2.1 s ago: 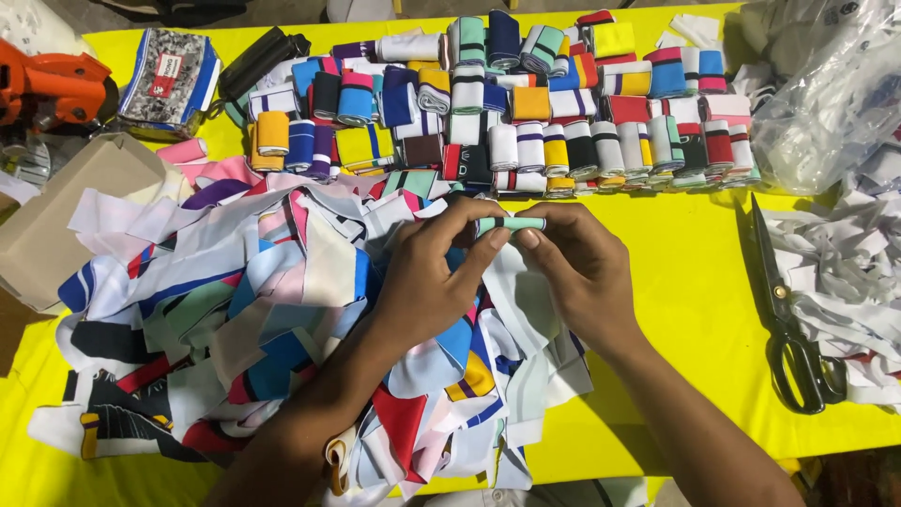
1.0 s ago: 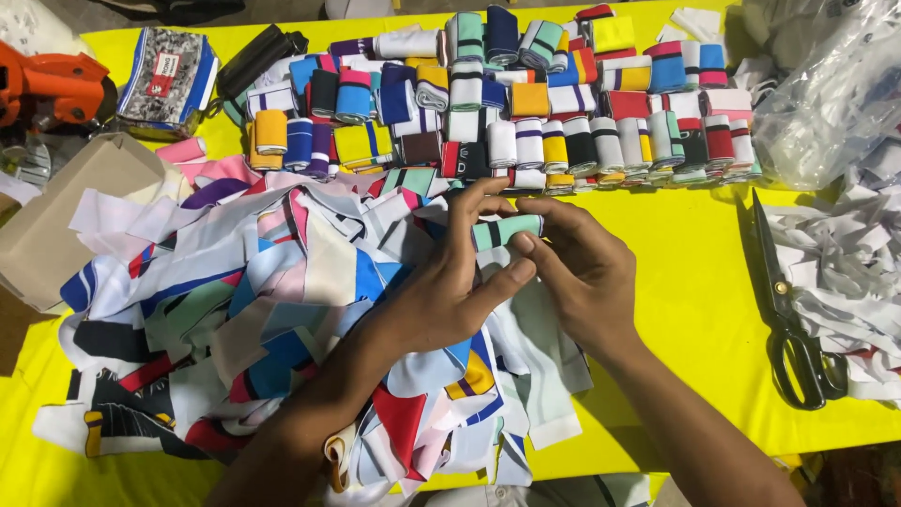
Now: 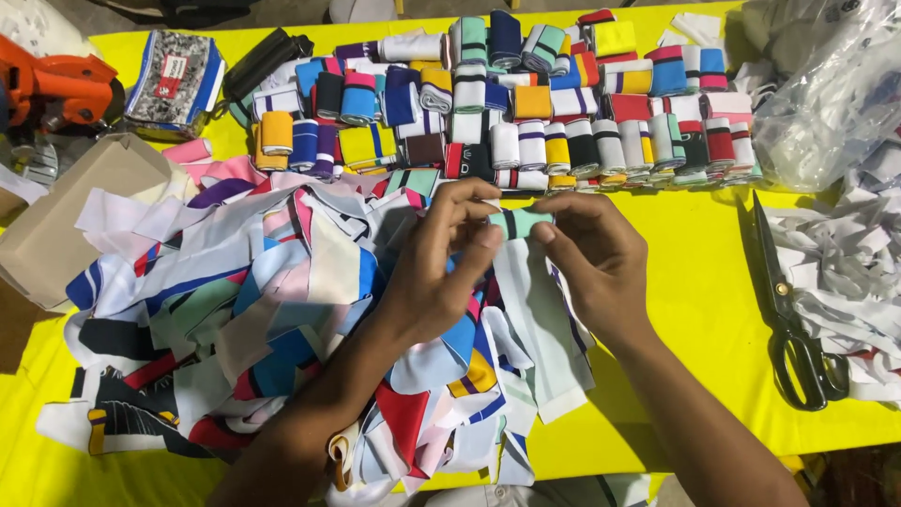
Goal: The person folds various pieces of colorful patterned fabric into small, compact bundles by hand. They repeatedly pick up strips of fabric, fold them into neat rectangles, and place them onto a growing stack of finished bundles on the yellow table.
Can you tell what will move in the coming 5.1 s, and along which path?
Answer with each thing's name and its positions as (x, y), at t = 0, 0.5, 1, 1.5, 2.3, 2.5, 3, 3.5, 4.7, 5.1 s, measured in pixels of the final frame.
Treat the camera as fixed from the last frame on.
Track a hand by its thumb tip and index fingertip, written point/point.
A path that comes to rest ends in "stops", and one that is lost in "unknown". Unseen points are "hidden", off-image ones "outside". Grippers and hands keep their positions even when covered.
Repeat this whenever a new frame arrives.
left hand: (487, 234)/(494, 200) (496, 230)/(497, 215) (496, 237)/(509, 216) (496, 249)/(502, 198) (520, 259)/(519, 216) (506, 239)/(511, 213) (506, 237)/(509, 219) (515, 246)/(506, 213) (495, 231)/(504, 209) (480, 265)/(495, 188)
right hand: (542, 233)/(541, 206) (530, 235)/(524, 190) (534, 238)/(535, 212) (531, 234)/(535, 198) (546, 242)/(541, 218) (540, 247)/(530, 227) (533, 240)/(523, 215) (542, 236)/(536, 214) stops

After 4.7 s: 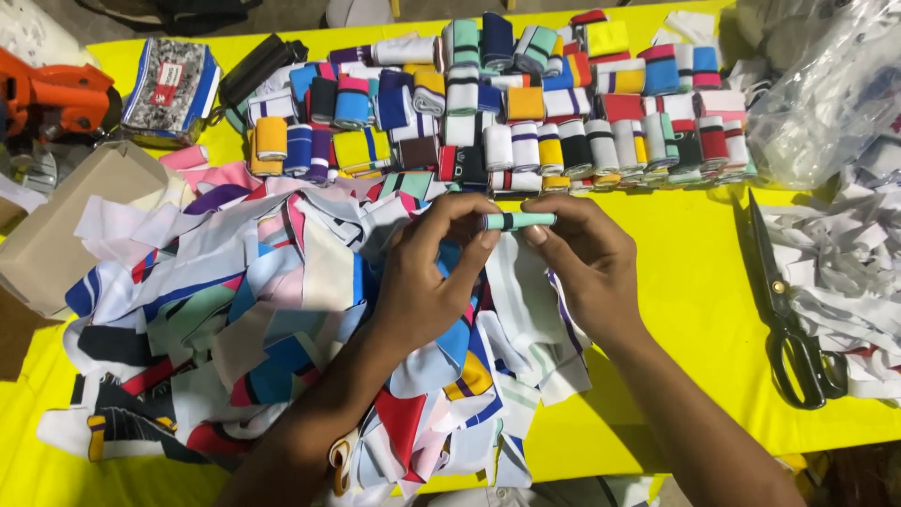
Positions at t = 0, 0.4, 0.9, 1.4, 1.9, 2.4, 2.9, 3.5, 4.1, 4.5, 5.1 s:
left hand: (489, 232)/(498, 210) (475, 266)/(489, 189) (524, 268)/(478, 158) (488, 230)/(502, 210) (498, 241)/(497, 212) (495, 237)/(502, 219) (496, 243)/(506, 210) (492, 241)/(495, 209) (493, 236)/(499, 213) (491, 242)/(497, 201) (495, 236)/(496, 215)

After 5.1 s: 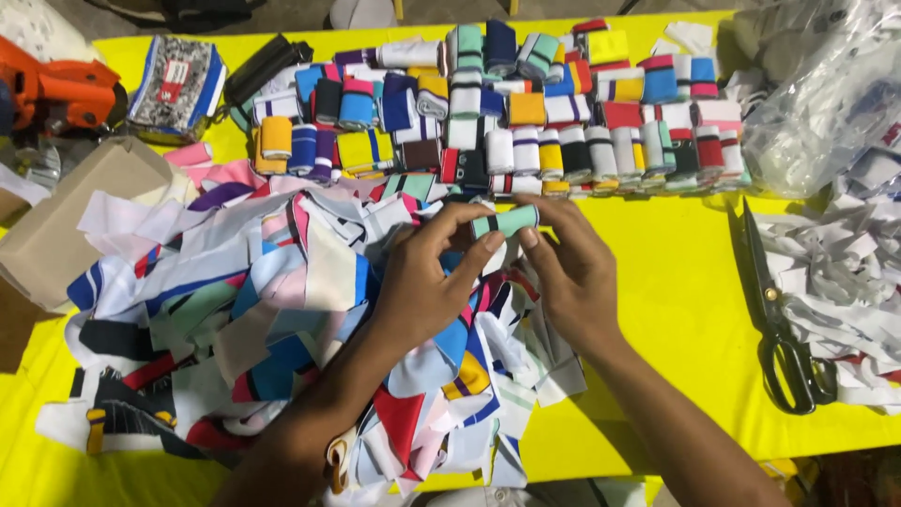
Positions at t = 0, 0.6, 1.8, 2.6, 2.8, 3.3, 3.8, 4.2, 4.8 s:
mint green fabric strip with black stripe: (504, 221) (510, 234) (507, 220) (456, 131) (455, 136) (469, 141) stops
white and royal blue fabric strip: hidden hidden hidden hidden hidden hidden (476, 259) (615, 217) (578, 205)
left hand: (493, 239)/(495, 218) (499, 249)/(509, 214) (494, 233)/(489, 217) (430, 195)/(437, 170) (440, 200)/(455, 160) (432, 190)/(442, 174) (469, 286)/(482, 217) (529, 331)/(501, 275) (482, 154)/(488, 118)
right hand: (526, 235)/(521, 196) (542, 245)/(526, 217) (524, 229)/(524, 181) (472, 136)/(465, 126) (467, 135)/(469, 128) (502, 162)/(491, 158) (498, 263)/(494, 256) (672, 152)/(668, 153) (696, 187)/(706, 176)

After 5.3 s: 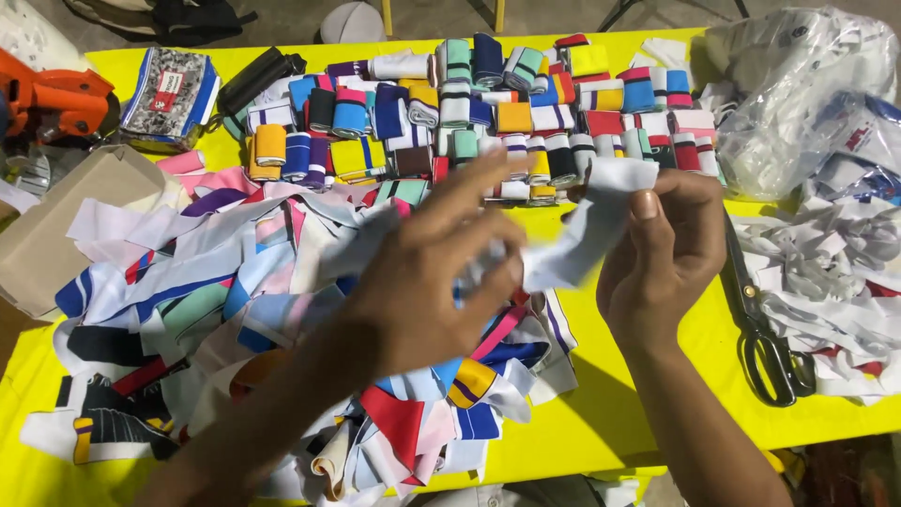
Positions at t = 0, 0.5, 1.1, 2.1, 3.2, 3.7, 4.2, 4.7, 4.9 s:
white and royal blue fabric strip: (563, 253) (592, 303) (506, 256) (492, 256) (502, 268) (500, 250) stops
left hand: (516, 266)/(515, 261) (583, 337)/(587, 326) (520, 263)/(506, 275) (496, 247)/(496, 234) (490, 246)/(497, 246) (488, 251)/(494, 237) stops
right hand: (644, 197)/(654, 189) (598, 188)/(608, 182) (512, 266)/(521, 236) (499, 276)/(497, 223) (530, 264)/(508, 247) (520, 253)/(512, 234) (521, 253)/(515, 235) (520, 254)/(513, 239) (515, 256)/(517, 228)

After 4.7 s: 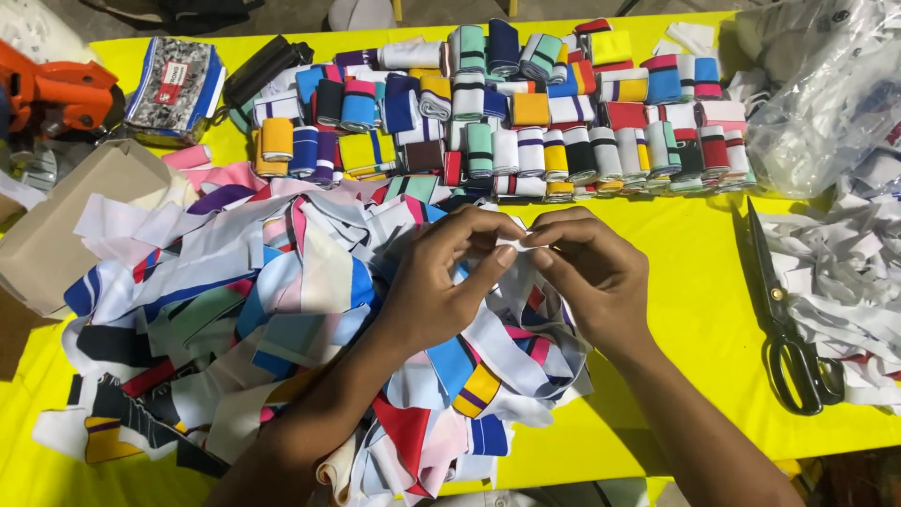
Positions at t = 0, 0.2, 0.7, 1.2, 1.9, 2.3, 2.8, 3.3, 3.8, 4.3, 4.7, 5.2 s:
left hand: (505, 253)/(520, 235) (508, 247)/(519, 231) (507, 249)/(515, 237) (508, 260)/(518, 240) (512, 252)/(517, 236) (509, 263)/(516, 231) (513, 255)/(515, 241) (538, 282)/(504, 172) (512, 255)/(516, 225) (514, 258)/(508, 242) (545, 295)/(514, 188) (512, 253)/(515, 236)
right hand: (542, 254)/(535, 237) (536, 256)/(539, 226) (535, 255)/(531, 233) (552, 252)/(539, 238) (545, 251)/(539, 230) (547, 257)/(540, 243) (542, 254)/(536, 230) (533, 250)/(522, 230) (545, 250)/(539, 231) (541, 258)/(535, 228) (518, 271)/(517, 237) (536, 259)/(535, 235)

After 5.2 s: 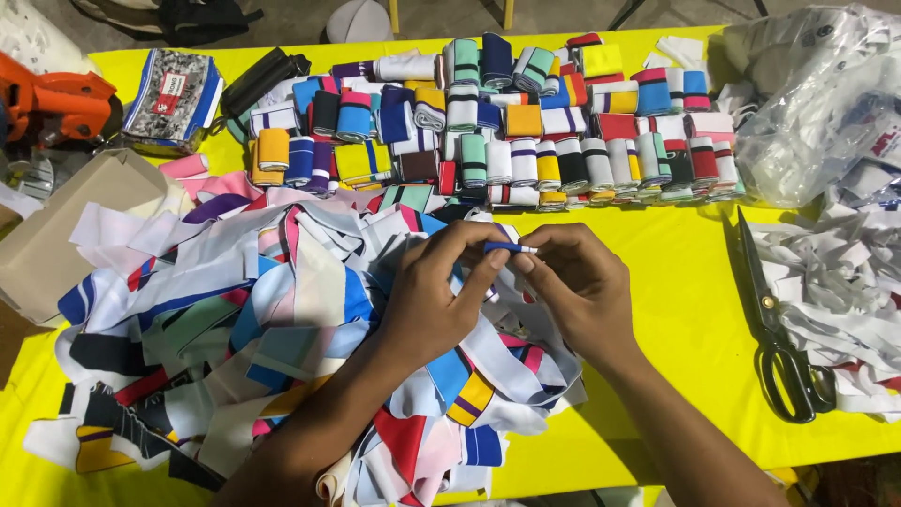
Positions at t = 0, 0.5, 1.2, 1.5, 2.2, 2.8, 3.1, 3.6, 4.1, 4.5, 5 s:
white and royal blue fabric strip: (508, 251) (510, 256) (506, 254) (510, 255) (508, 251) (504, 253) (503, 251) (511, 258) (512, 266) (508, 253) (501, 271)
left hand: (502, 258)/(506, 242) (511, 269)/(513, 245) (505, 256)/(504, 245) (499, 262)/(507, 250) (505, 258)/(506, 238) (499, 263)/(499, 233) (505, 260)/(501, 241) (506, 267)/(506, 253) (491, 262)/(512, 257) (500, 265)/(501, 240) (537, 299)/(516, 218)
right hand: (527, 264)/(526, 241) (531, 266)/(527, 252) (517, 263)/(513, 239) (526, 258)/(519, 238) (521, 263)/(515, 237) (529, 269)/(524, 245) (525, 265)/(526, 247) (526, 271)/(517, 244) (536, 268)/(524, 248) (522, 270)/(520, 231) (515, 280)/(504, 251)

